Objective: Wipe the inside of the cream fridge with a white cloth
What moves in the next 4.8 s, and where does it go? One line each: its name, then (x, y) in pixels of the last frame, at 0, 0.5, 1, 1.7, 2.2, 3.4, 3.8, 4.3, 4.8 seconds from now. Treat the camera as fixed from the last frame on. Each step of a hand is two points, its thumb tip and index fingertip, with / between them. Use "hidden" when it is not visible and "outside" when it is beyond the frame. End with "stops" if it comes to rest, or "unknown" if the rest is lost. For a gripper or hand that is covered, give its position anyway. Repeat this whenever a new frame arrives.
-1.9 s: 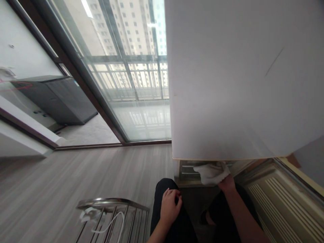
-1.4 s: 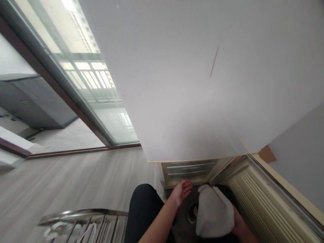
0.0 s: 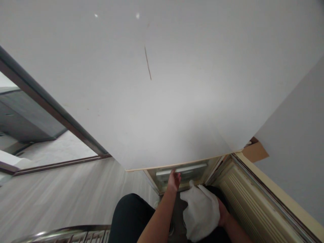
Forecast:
white cloth: (201, 211) (201, 212) (201, 211) (205, 214) hidden (214, 220) (209, 219) (214, 221) (215, 220)
white plastic fridge drawer: (182, 173) (183, 177) (183, 180) (184, 179) (185, 183) (186, 183) (185, 182) (186, 188) (186, 187)
right hand: (206, 195)/(194, 197) (207, 196)/(197, 200) (207, 195)/(196, 200) (211, 198)/(203, 202) unknown

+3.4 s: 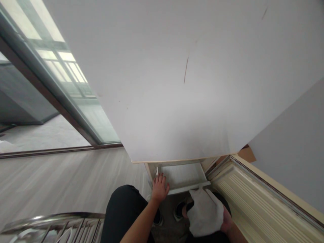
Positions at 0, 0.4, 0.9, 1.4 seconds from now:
left hand: (167, 184)/(167, 178) (176, 195)/(177, 189) (178, 206)/(178, 199) (169, 188)/(166, 181)

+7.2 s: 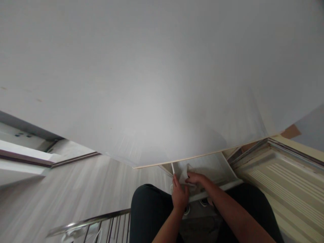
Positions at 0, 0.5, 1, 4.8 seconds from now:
left hand: (184, 186)/(175, 175) (183, 186)/(174, 175) (184, 186)/(174, 175) (154, 193)/(157, 193)

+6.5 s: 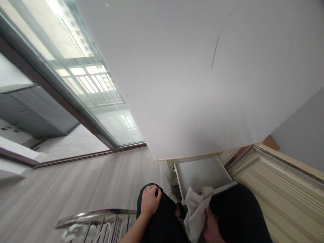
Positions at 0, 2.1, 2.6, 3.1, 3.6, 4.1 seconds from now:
white cloth: (196, 211) hidden hidden (223, 181) (218, 186) (224, 186)
left hand: (160, 190)/(160, 192) (159, 190)/(159, 193) (170, 188)/(170, 185) (184, 183)/(180, 174) stops

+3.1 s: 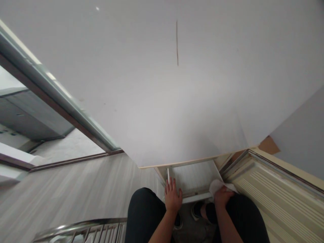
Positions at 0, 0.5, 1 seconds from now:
white cloth: (219, 187) (215, 192) (220, 192)
right hand: (225, 186)/(229, 186) (225, 183)/(224, 185) (220, 176)/(217, 179)

